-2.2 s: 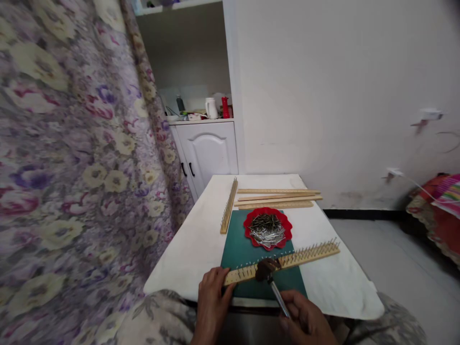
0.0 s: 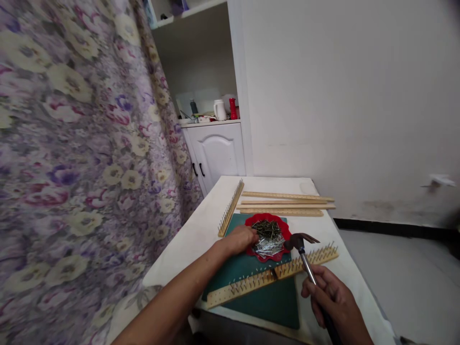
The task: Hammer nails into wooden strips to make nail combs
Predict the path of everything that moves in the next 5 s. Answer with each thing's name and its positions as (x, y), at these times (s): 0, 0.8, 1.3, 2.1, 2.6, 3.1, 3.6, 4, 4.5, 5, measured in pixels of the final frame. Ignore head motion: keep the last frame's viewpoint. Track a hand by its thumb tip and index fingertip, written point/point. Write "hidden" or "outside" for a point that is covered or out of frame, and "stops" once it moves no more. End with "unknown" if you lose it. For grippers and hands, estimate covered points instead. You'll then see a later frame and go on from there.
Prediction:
claw hammer: (308, 268) (306, 269) (302, 272) (271, 310) (264, 319) (265, 317) (233, 310) (229, 312) (249, 303) (300, 289)
small metal nail: hidden hidden hidden (220, 282) (224, 288) (227, 289) (228, 291) (227, 293) (227, 292) hidden
left hand: (253, 243)/(253, 246) (252, 242)/(253, 246) (250, 239)/(253, 242) (219, 283)/(222, 288) (222, 288)/(227, 292) (225, 289)/(229, 294) (227, 290)/(227, 299) (225, 290)/(223, 302) (224, 293)/(229, 294) (235, 261)/(239, 262)
right hand: (308, 279)/(304, 272) (306, 281)/(302, 273) (300, 285)/(298, 276) (267, 332)/(270, 316) (259, 342)/(263, 326) (258, 340)/(264, 326) (225, 331)/(229, 321) (223, 335)/(226, 325) (244, 324)/(249, 311) (297, 308)/(297, 293)

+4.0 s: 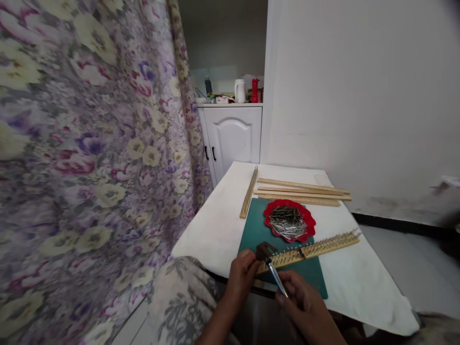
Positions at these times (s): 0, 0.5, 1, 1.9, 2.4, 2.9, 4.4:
claw hammer: (276, 276) (296, 269) (338, 261) (347, 261) (335, 269) (340, 286) (335, 279)
small metal nail: hidden hidden hidden hidden (317, 283) (328, 303) (261, 263)
left hand: (259, 260)/(257, 270) (260, 262)/(263, 264) (269, 235)/(272, 236) (290, 223)/(293, 225) (312, 284)/(315, 291) (326, 306)/(326, 311) (261, 265)/(266, 269)
right hand: (275, 294)/(273, 286) (297, 285)/(294, 276) (339, 275)/(332, 265) (348, 272)/(340, 264) (330, 282)/(328, 271) (335, 302)/(333, 286) (336, 296)/(331, 281)

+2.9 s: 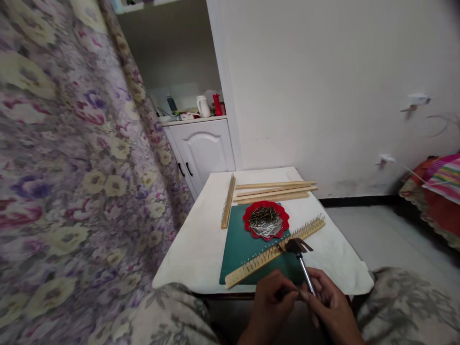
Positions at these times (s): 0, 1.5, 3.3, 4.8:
claw hammer: (305, 272) (301, 267) (294, 270) (304, 254)
small metal nail: (298, 290) (243, 271) hidden hidden
left hand: (298, 294)/(298, 299) (243, 273)/(248, 275) (235, 261)/(236, 264) unknown
right hand: (301, 288)/(302, 274) (301, 282)/(300, 270) (293, 282)/(291, 277) (304, 265)/(302, 265)

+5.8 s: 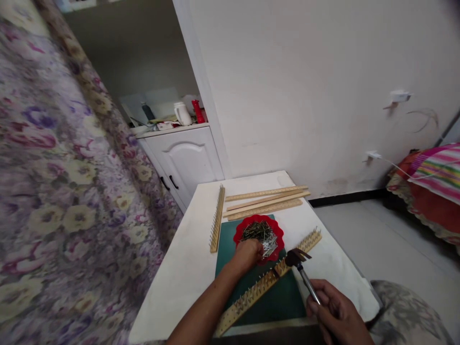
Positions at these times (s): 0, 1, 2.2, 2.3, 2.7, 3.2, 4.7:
claw hammer: (307, 282) (303, 288) (315, 335) (314, 341) (311, 340) (310, 336) outside
small metal nail: hidden (252, 246) outside outside outside (229, 319) (229, 319)
left hand: (259, 257)/(262, 257) (255, 247)/(254, 246) outside outside outside (228, 319)/(232, 321) (227, 321)/(232, 326)
right hand: (309, 298)/(305, 292) (304, 305)/(300, 295) outside/(313, 336) outside/(310, 341) outside/(309, 344) outside/(309, 341) outside

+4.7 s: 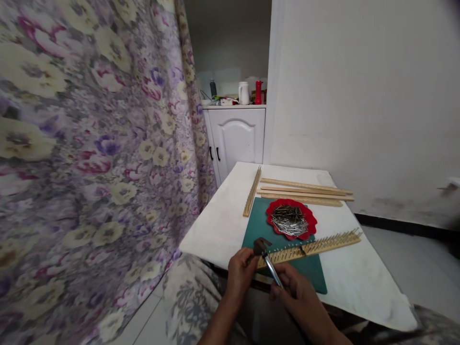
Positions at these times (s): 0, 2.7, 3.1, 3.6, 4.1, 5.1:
claw hammer: (272, 270) (354, 268) (347, 278) (342, 283) (339, 283) (311, 282)
small metal nail: hidden (311, 230) (320, 289) (330, 301) (260, 262) (262, 262)
left hand: (256, 258)/(258, 264) (302, 241)/(306, 245) (313, 289)/(320, 302) (330, 302)/(323, 298) (262, 264)/(263, 266) (261, 262)/(264, 267)
right hand: (274, 289)/(268, 278) (350, 282)/(348, 269) (345, 292)/(341, 278) (340, 302)/(337, 284) (339, 301)/(335, 285) (310, 299)/(306, 288)

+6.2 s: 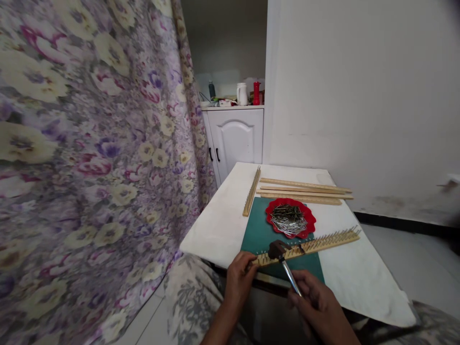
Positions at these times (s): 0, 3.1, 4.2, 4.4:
claw hammer: (290, 275) hidden (324, 283) (325, 282)
wooden strip studded with nails: (301, 249) (313, 242) (311, 246) (311, 245)
small metal nail: hidden (312, 273) (262, 251) (263, 250)
left hand: (257, 264)/(259, 261) (296, 269)/(303, 274) (262, 248)/(263, 254) (262, 249)/(263, 254)

